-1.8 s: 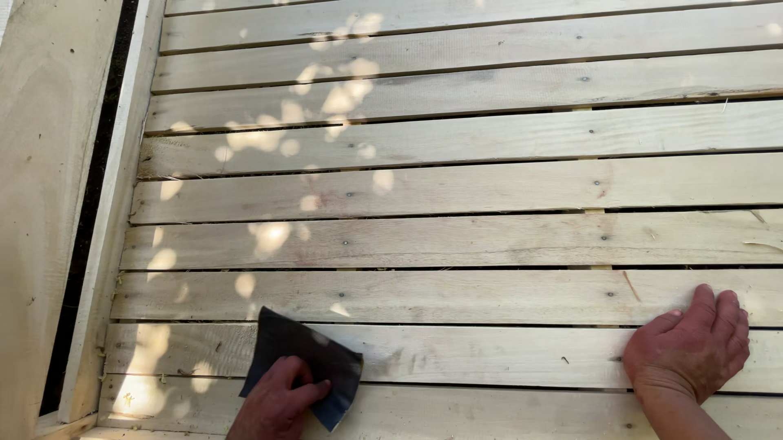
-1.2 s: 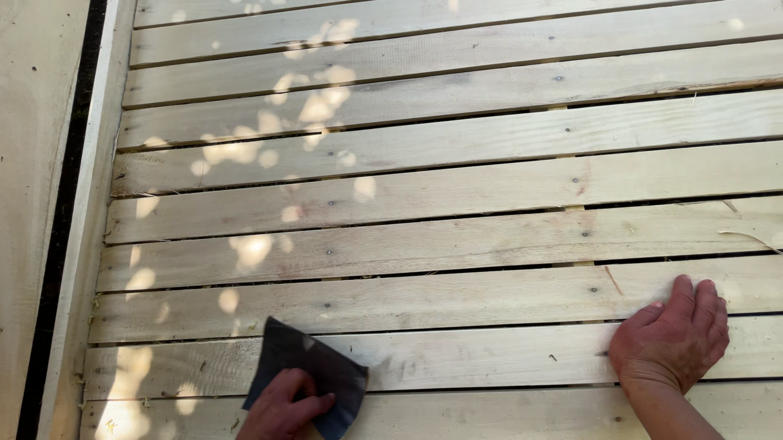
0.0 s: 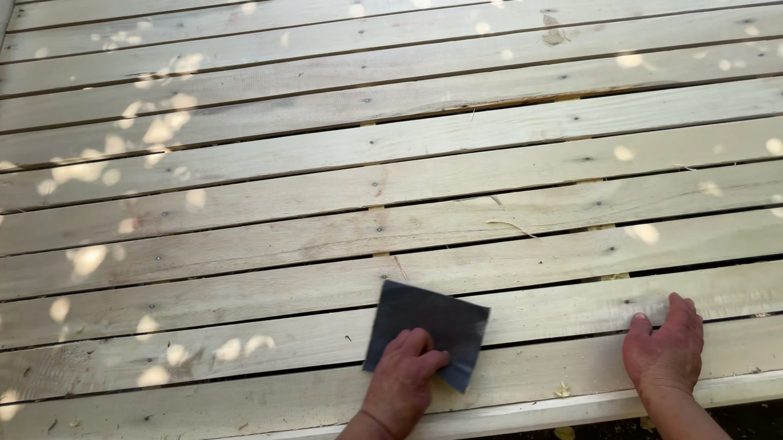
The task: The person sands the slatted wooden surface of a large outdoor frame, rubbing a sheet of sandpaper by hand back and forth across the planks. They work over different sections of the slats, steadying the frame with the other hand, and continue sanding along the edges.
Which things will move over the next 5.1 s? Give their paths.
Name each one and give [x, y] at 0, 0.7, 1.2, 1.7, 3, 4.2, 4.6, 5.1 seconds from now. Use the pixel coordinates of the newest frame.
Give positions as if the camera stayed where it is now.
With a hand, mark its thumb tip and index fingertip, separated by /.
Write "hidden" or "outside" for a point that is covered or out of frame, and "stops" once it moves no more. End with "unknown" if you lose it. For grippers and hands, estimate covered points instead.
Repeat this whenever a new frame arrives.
dark folded sandpaper sheet: [427, 332] [414, 345] [560, 337] [522, 349] [578, 273] [416, 246] [381, 250] [517, 237]
left hand: [426, 371]/[441, 363] [415, 379]/[432, 369] [558, 378]/[566, 376] [524, 387]/[536, 380] [591, 309]/[598, 309] [428, 269]/[444, 256] [389, 275]/[405, 264] [513, 273]/[531, 266]
right hand: [637, 315]/[673, 297] [643, 318]/[668, 305] [657, 313]/[682, 303] [648, 321]/[681, 313] [631, 308]/[672, 299] [623, 290]/[670, 273] [613, 256]/[652, 241] [612, 264]/[651, 247]

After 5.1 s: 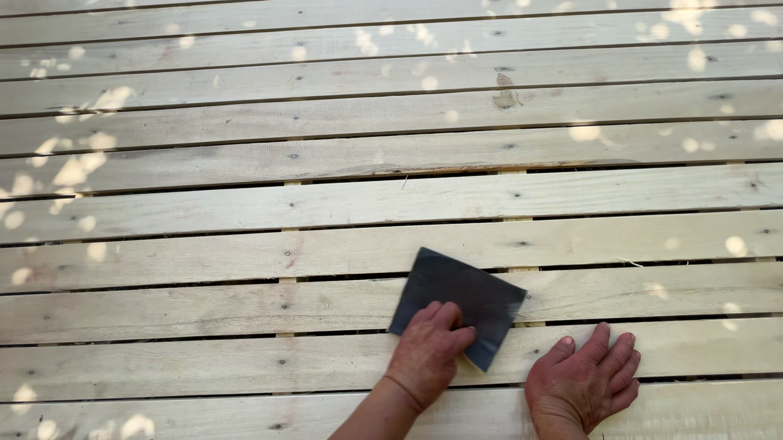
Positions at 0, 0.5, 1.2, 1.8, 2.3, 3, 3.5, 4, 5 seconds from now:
dark folded sandpaper sheet: [458, 307] [510, 306] [492, 290] [470, 257] [423, 245] [433, 239] [363, 262] [303, 253] [227, 250]
left hand: [448, 348]/[468, 342] [508, 347]/[518, 349] [479, 331]/[498, 326] [486, 287]/[500, 276] [422, 281]/[443, 275] [438, 283]/[442, 284] [378, 288]/[391, 282] [321, 280]/[337, 267] [243, 280]/[262, 269]
right hand: [563, 342]/[608, 328] [564, 343]/[608, 328] [564, 340]/[606, 326] [556, 338]/[600, 324] [555, 337]/[601, 323] [559, 336]/[603, 322] [558, 337]/[602, 322] [560, 337]/[603, 322] [529, 314]/[567, 287]

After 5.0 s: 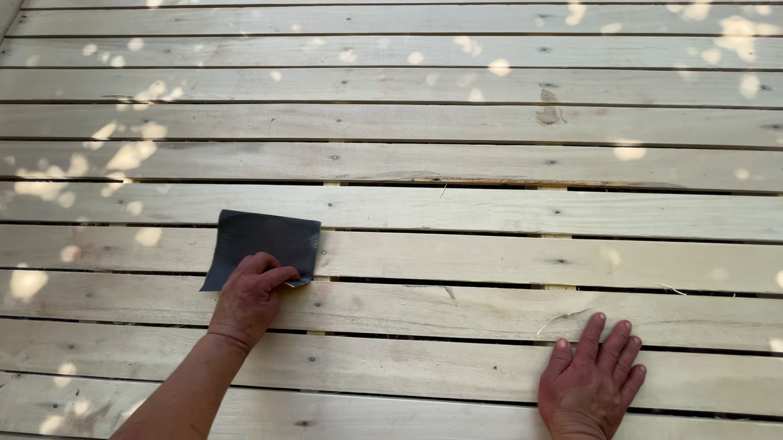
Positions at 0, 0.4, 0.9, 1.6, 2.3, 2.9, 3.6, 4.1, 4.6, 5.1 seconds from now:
dark folded sandpaper sheet: [264, 251] [412, 254] [416, 256] [404, 258] [279, 253] [276, 251] [349, 252] [223, 247] [225, 249] [272, 249]
left hand: [277, 281]/[296, 271] [419, 295]/[435, 290] [437, 298]/[447, 297] [409, 298]/[421, 292] [295, 291]/[309, 285] [297, 286]/[310, 281] [363, 286]/[377, 288] [245, 276]/[258, 274] [247, 280]/[260, 276] [283, 284]/[302, 278]
right hand: [560, 339]/[603, 315] [506, 289]/[536, 260] [513, 294]/[544, 264] [517, 295]/[548, 265] [518, 295]/[549, 266] [520, 294]/[551, 264] [524, 292]/[554, 264] [526, 292]/[556, 263] stops

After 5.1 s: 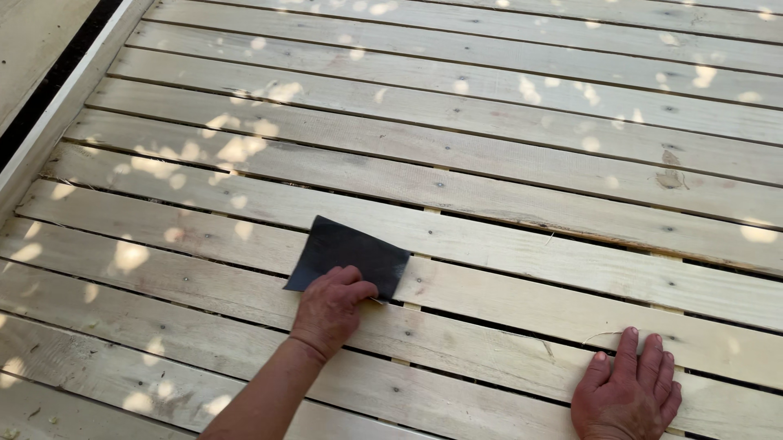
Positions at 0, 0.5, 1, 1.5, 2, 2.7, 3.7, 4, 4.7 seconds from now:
dark folded sandpaper sheet: [347, 260] [432, 281] [410, 277] [332, 261] [255, 251] [319, 268] [213, 241] [260, 250] [216, 240]
left hand: [353, 297]/[371, 295] [439, 328]/[451, 328] [419, 322]/[429, 324] [346, 302]/[356, 303] [267, 289]/[281, 287] [325, 306]/[334, 309] [219, 272]/[232, 268] [260, 284]/[275, 281] [223, 271]/[237, 268]
right hand: [600, 353]/[635, 330] [597, 354]/[627, 336] [608, 354]/[633, 340] [532, 345]/[576, 333] [480, 341]/[522, 326] [482, 343]/[522, 326] [485, 343]/[525, 327] [488, 344]/[527, 327] [492, 342]/[530, 325]

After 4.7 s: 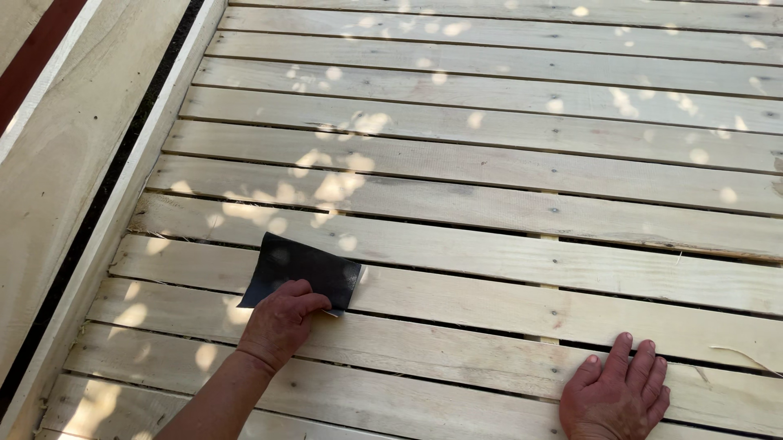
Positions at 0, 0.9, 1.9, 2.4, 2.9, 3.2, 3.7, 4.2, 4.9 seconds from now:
dark folded sandpaper sheet: [302, 276] [279, 273] [322, 284] [377, 291] [406, 293] [444, 310] [401, 302] [377, 297] [426, 298]
left hand: [313, 308]/[326, 303] [292, 303]/[303, 298] [333, 322]/[352, 313] [395, 329]/[411, 319] [419, 339]/[426, 340] [461, 351]/[464, 352] [414, 338]/[425, 340] [395, 331]/[408, 329] [435, 338]/[446, 338]

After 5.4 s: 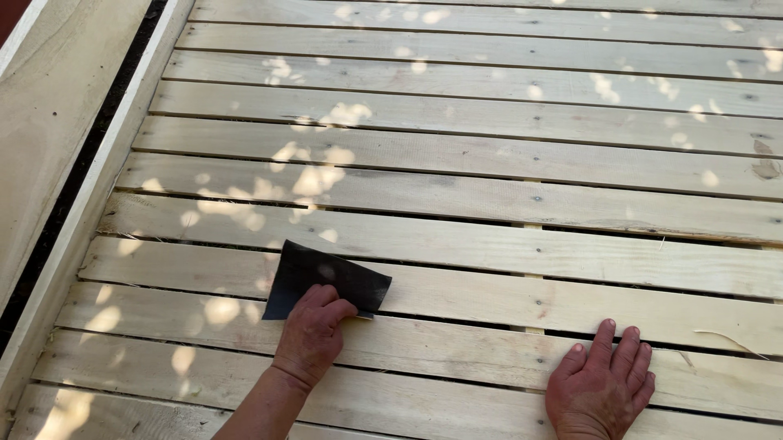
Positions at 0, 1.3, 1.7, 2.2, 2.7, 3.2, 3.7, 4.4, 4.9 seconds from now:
dark folded sandpaper sheet: [327, 282] [249, 272] [251, 269] [251, 264] [248, 266] [199, 290] stops
left hand: [335, 318]/[352, 313] [266, 309]/[280, 304] [269, 308]/[284, 301] [294, 296]/[296, 298] [284, 308]/[296, 307] [291, 318]/[296, 313] [296, 307]/[302, 301] [296, 308]/[303, 303] [298, 298]/[296, 293]
right hand: [578, 345]/[613, 323] [455, 318]/[494, 287] stops

